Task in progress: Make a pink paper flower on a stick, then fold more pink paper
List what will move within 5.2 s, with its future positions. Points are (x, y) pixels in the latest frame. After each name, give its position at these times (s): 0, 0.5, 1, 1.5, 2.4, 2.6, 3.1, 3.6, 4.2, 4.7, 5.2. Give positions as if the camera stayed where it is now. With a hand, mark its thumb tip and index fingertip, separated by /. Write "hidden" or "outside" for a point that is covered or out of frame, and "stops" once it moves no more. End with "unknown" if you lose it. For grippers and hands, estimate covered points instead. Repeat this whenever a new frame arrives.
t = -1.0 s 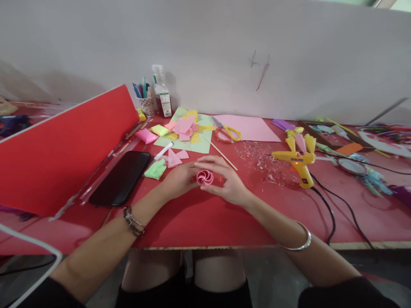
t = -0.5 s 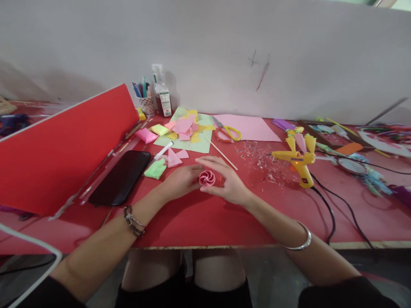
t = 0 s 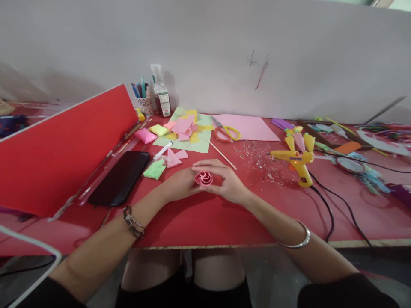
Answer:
pink rolled paper flower: (204, 178) (207, 176) (210, 164) (215, 155) (199, 166) (198, 165) (196, 168) (196, 168) (194, 167) stops
left hand: (208, 186)/(210, 180) (206, 179)/(210, 178) (207, 185)/(204, 191) (209, 176)/(204, 188) (204, 171)/(202, 170) (206, 171)/(201, 169) (201, 163)/(200, 165) (199, 160)/(200, 163) (209, 172)/(202, 170) (202, 165)/(198, 160) (205, 166)/(208, 162)
right hand: (198, 189)/(191, 171) (201, 184)/(195, 169) (203, 174)/(198, 174) (208, 169)/(197, 167) (199, 183)/(203, 187) (200, 185)/(202, 189) (200, 187)/(200, 191) (200, 187)/(200, 191) (198, 191)/(196, 194) (198, 191)/(195, 196) (197, 191)/(201, 196)

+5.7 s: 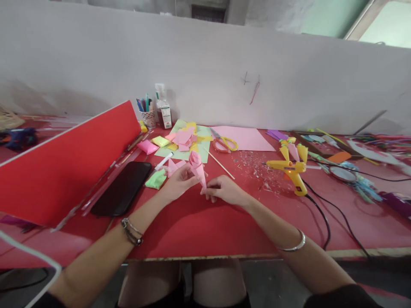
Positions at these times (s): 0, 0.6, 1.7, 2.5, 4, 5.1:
pink rolled paper flower: (198, 169) (210, 161) (206, 165) (208, 170) stops
green clay packet: (156, 179) (160, 182) (195, 182) (201, 193) (192, 173) (183, 170)
small lump of green clay: hidden hidden hidden hidden (230, 177) (225, 168)
left hand: (203, 177)/(201, 171) (167, 172)/(160, 165) (202, 185)/(200, 177) (204, 196)/(212, 175) (199, 175)/(196, 164) (189, 170)/(180, 167)
right hand: (200, 193)/(203, 199) (210, 181)/(215, 190) (206, 184)/(204, 185) (203, 196)/(204, 196) (223, 159)/(223, 168) (225, 162)/(221, 168)

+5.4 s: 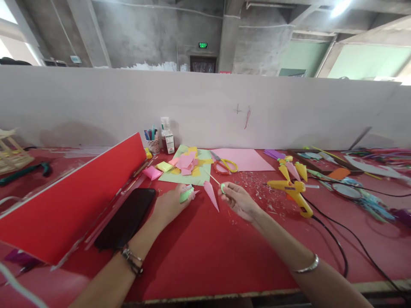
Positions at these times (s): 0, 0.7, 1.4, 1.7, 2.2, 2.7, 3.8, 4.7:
small lump of green clay: (223, 187) (227, 188) (229, 181) (232, 184) (225, 185) (223, 188) hidden hidden
right hand: (223, 187)/(223, 190) (223, 190)/(228, 195) (227, 180)/(226, 177) (232, 177)/(230, 186) (224, 184)/(223, 179) (221, 187)/(218, 180) (220, 190)/(220, 183) (226, 183)/(225, 186)

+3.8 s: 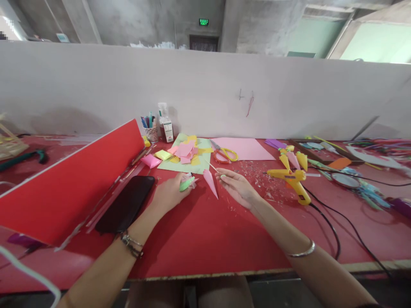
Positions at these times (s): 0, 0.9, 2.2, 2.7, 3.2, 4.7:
right hand: (220, 178)/(219, 171) (225, 171)/(224, 174) (228, 169)/(227, 167) (228, 168)/(224, 172) (227, 169)/(227, 174) (229, 170)/(229, 175)

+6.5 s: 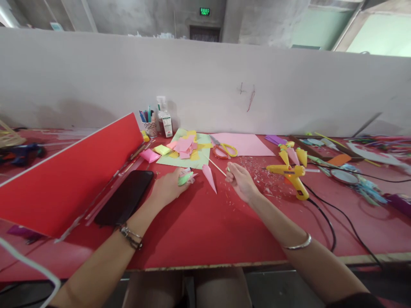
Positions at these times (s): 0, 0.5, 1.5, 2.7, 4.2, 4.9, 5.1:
right hand: (228, 164)/(231, 174) (230, 161)/(226, 171) (225, 167)/(224, 162) (227, 163)/(225, 165) (226, 164)/(228, 170) (224, 167)/(224, 165) (224, 167)/(224, 161)

